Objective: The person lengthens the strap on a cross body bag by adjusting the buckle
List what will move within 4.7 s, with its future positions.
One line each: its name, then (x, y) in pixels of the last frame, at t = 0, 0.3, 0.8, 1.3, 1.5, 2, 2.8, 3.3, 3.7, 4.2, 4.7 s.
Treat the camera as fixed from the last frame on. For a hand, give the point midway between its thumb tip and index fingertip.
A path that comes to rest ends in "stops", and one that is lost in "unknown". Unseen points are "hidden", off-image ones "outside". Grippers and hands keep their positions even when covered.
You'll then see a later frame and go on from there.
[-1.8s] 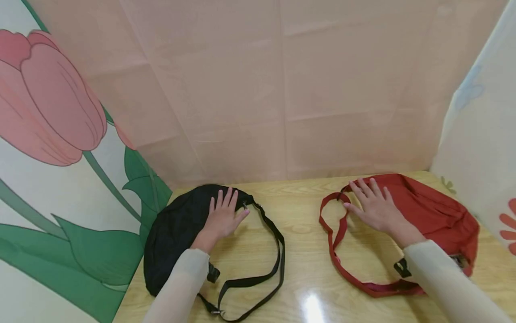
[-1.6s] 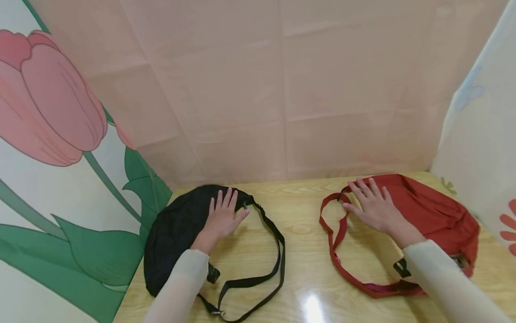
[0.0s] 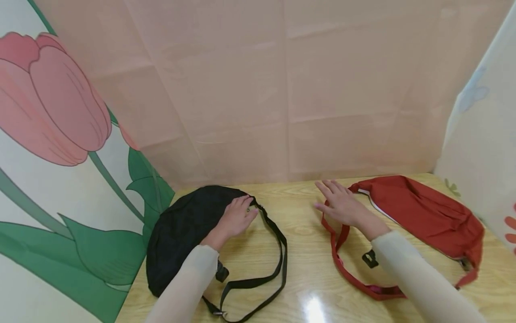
black crossbody bag: (186, 223) (186, 223) (186, 223) (186, 223) (186, 223) (189, 221) (194, 222) (207, 221) (214, 221) (220, 224) (220, 224)
left hand: (265, 204) (269, 208) (274, 214) (279, 217) (278, 219) (273, 223) (259, 214) (258, 212) (261, 218) (272, 231) (276, 237)
right hand: (325, 193) (318, 193) (307, 193) (295, 194) (289, 197) (274, 206) (273, 207) (277, 204) (278, 217) (284, 231) (286, 234)

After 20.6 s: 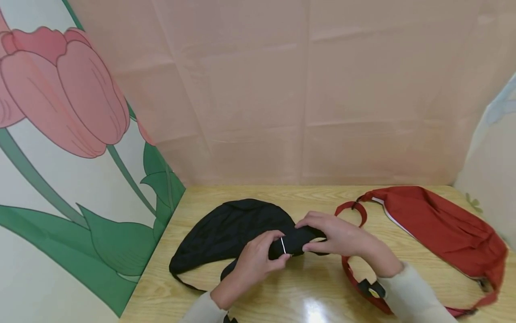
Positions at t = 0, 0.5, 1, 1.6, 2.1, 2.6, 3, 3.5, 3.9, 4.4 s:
left hand: (296, 245) (295, 246) (294, 249) (295, 257) (291, 256) (285, 251) (275, 235) (269, 224) (265, 222) (263, 223)
right hand: (308, 240) (307, 242) (308, 241) (300, 224) (293, 236) (299, 235) (297, 239) (299, 235) (293, 234) (280, 237)

